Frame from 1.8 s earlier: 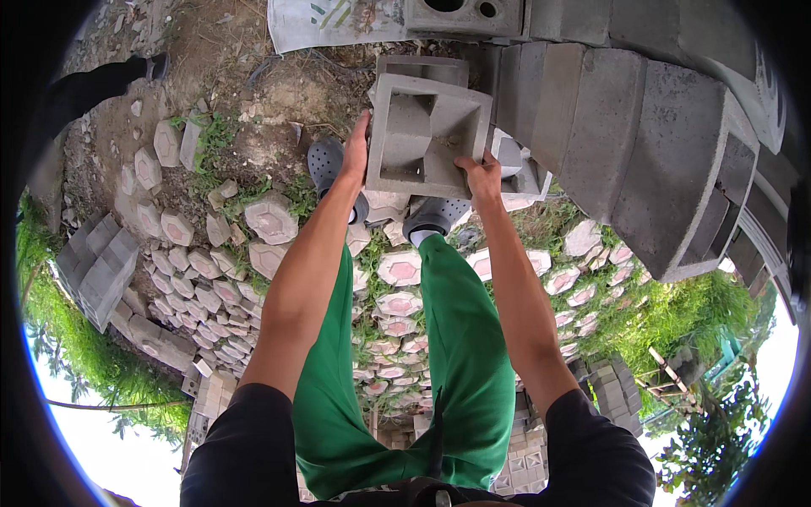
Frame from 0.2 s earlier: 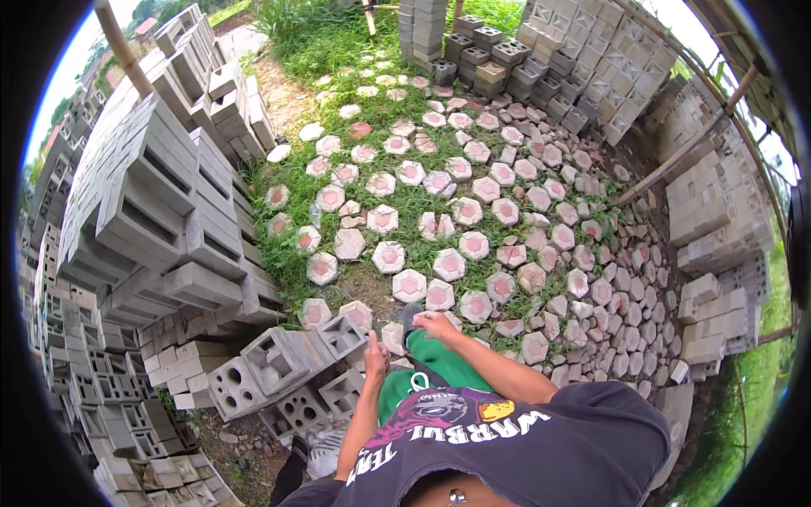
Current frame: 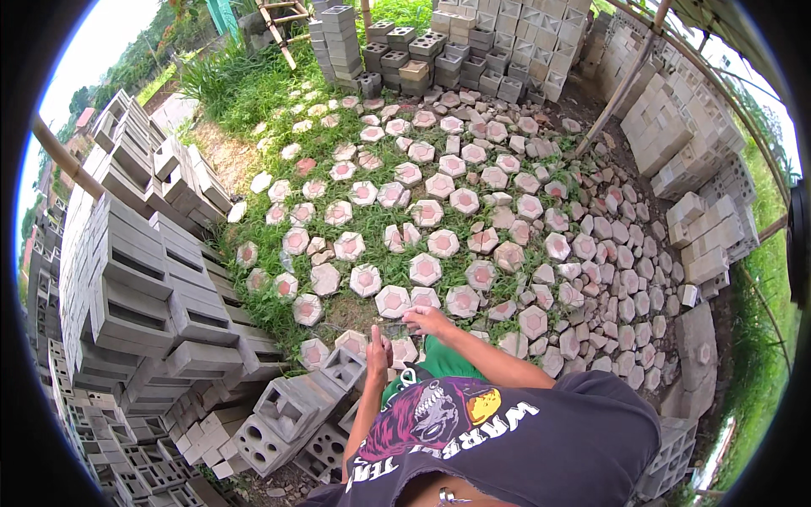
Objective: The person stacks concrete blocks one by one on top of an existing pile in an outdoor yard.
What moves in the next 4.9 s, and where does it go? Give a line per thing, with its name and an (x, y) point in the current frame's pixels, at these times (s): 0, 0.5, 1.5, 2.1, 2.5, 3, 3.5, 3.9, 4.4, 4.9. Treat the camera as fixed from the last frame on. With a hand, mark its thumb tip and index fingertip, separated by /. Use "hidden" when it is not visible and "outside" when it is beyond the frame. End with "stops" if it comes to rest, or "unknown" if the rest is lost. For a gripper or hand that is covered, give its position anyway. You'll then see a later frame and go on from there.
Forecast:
left hand: (372, 328)/(383, 353) (419, 233)/(419, 254) (451, 127)/(453, 147) (455, 104)/(458, 113) (483, 78)/(479, 80) (492, 54)/(496, 59) (494, 45)/(494, 47) (511, 51)/(511, 53) (534, 63)/(531, 65) (544, 77)/(542, 80)
right hand: (405, 316)/(403, 317) (451, 231)/(446, 233) (470, 145)/(469, 157) (464, 113)/(469, 118) (497, 84)/(501, 93) (500, 56)/(506, 61) (491, 43)/(502, 35) (510, 49)/(517, 44) (530, 63)/(534, 67) (542, 78)/(544, 79)

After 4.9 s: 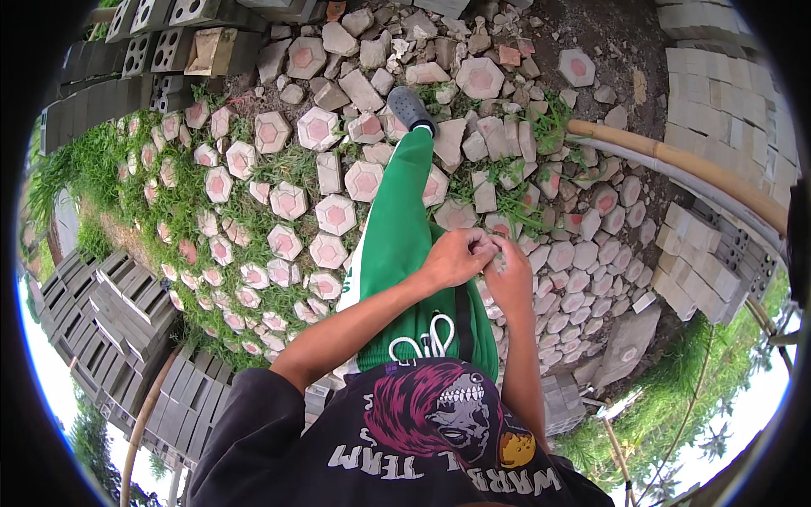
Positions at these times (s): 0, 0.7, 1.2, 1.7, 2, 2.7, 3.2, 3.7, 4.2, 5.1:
square gray concrete ventilation block: outside outside outside outside outside (459, 27) (390, 36) (170, 213) (150, 273) (201, 404)
left hand: (492, 250)/(481, 255) (424, 102)/(430, 122) (436, 91)/(434, 100) outside/(413, 6) (436, 2)/(416, 11) (458, 43)/(454, 60) (327, 146)/(377, 122) (200, 306)/(195, 250) (176, 346)/(178, 306) (236, 432)/(227, 412)
right hand: (482, 256)/(494, 239) (463, 78)/(459, 97) (466, 45)/(470, 50) outside/(481, 4) (467, 7)/(481, 5) (488, 29)/(489, 24) outside (122, 159)/(146, 140) (127, 239)/(149, 244) (178, 388)/(187, 388)

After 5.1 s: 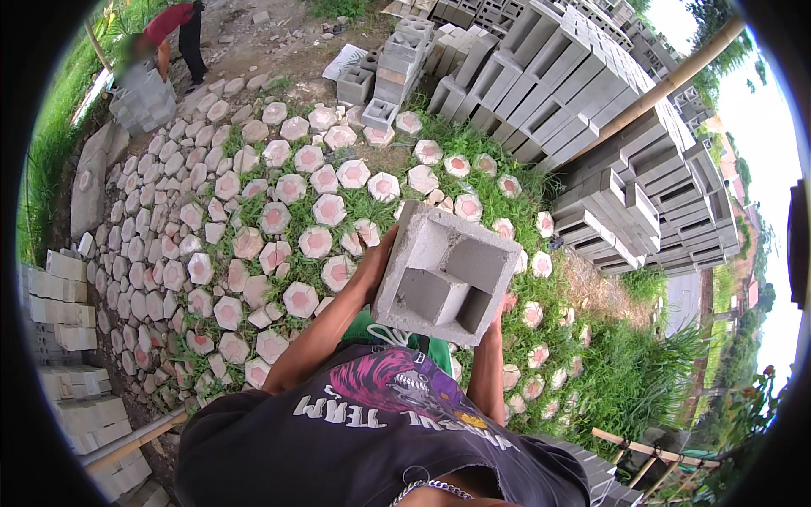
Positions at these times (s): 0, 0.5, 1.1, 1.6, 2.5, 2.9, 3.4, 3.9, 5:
square gray concrete ventilation block: (447, 275) (428, 153) (412, 52) (378, 6) outside (355, 26) (371, 46) (381, 43) (379, 43)
left hand: (391, 230)/(409, 246) (375, 134)/(391, 147) (366, 54)/(378, 66) (349, 11)/(357, 26) outside (337, 35)/(341, 44) (358, 57)/(363, 61) (369, 56)/(375, 62) (343, 78)/(339, 80)
right hand: (493, 280)/(482, 270) (465, 165)/(451, 164) (439, 65)/(422, 74) (406, 21)/(396, 32) (355, 10)/(358, 14) (356, 41)/(364, 46) (377, 60)/(386, 62) (379, 54)/(386, 58) (338, 78)/(336, 89)

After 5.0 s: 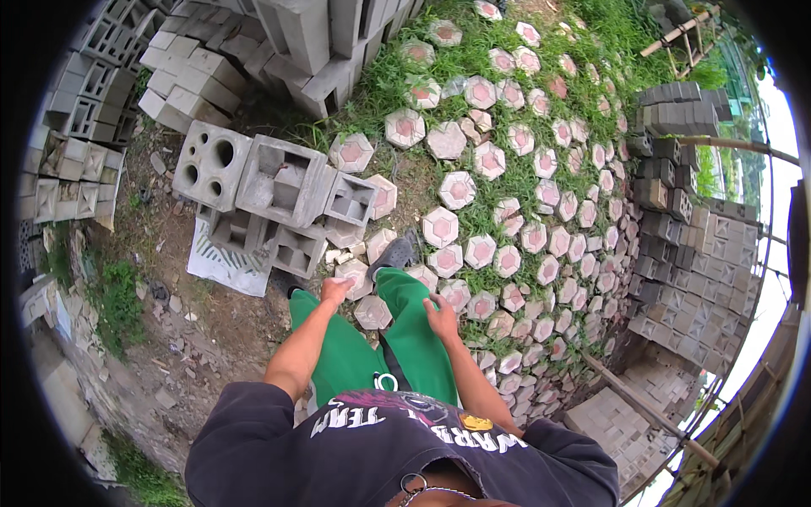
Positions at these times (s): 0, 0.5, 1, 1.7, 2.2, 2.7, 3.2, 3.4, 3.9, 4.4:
left hand: (355, 279)/(350, 284) (513, 239)/(508, 235) (591, 195)/(576, 202) (645, 200)/(627, 200) (665, 222)/(655, 224) (696, 252)/(683, 275) (702, 253)/(692, 275) (706, 243)/(696, 264) (707, 259)/(695, 277) (700, 303)/(686, 316)
right hand: (427, 298)/(434, 292) (508, 289)/(505, 286) (575, 217)/(566, 217) (630, 218)/(618, 222) (661, 235)/(654, 235) (674, 282)/(668, 276) (688, 268)/(687, 270) (693, 258)/(692, 260) (694, 273)/(694, 276) (682, 311)/(682, 314)

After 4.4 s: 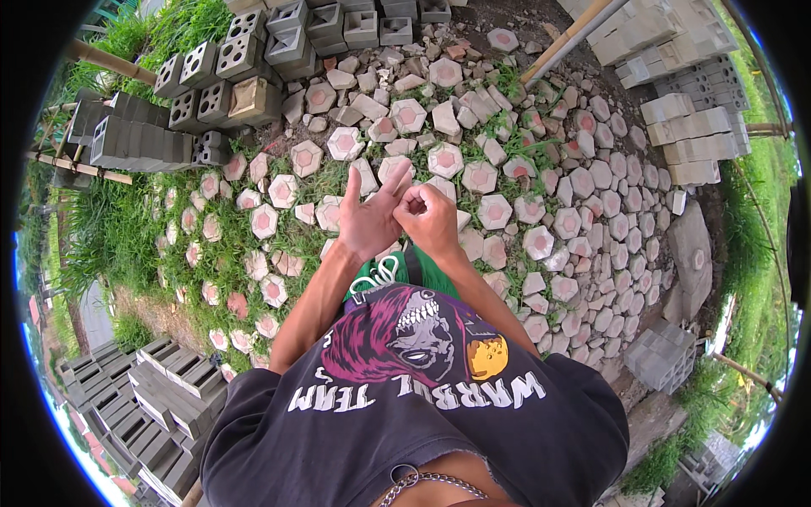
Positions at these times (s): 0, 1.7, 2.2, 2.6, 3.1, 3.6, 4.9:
left hand: (350, 167)/(413, 164) (339, 4)/(392, 3) (352, 4)/(370, 14) outside outside outside outside
right hand: (402, 206)/(409, 203) (390, 24)/(394, 22) (374, 28)/(377, 28) outside outside outside outside/(411, 1)

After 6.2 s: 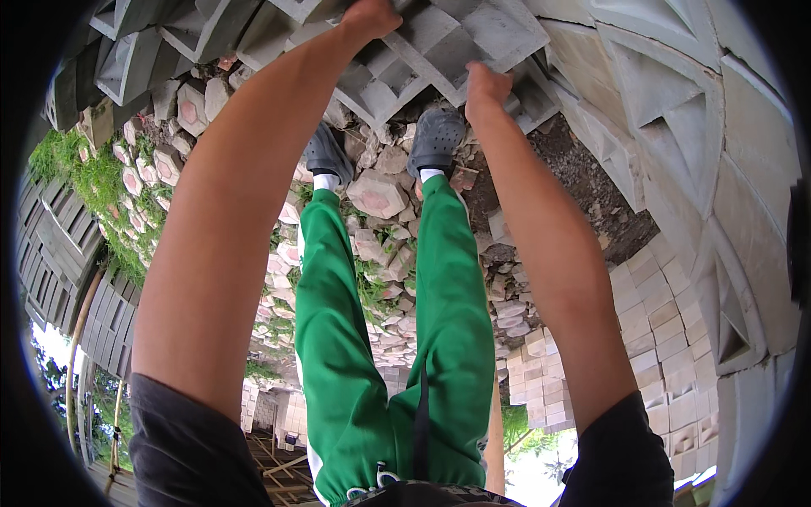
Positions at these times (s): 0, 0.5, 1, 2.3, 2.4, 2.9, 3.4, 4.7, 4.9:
square gray concrete ventilation block: (466, 35) (486, 74) (404, 183) (102, 405) (99, 397) (91, 384) (106, 373) (145, 368) (160, 381)
left hand: (388, 23)/(378, 22) (425, 95)/(416, 90) (373, 220)/(370, 218) (128, 409)/(112, 391) (125, 405)/(110, 385) (119, 397)/(106, 377) (128, 392)/(120, 373) (162, 383)/(159, 368) (175, 392)/(173, 379)
right hand: (470, 62)/(496, 63) (507, 110)/(514, 96) (454, 197)/(459, 175) unknown

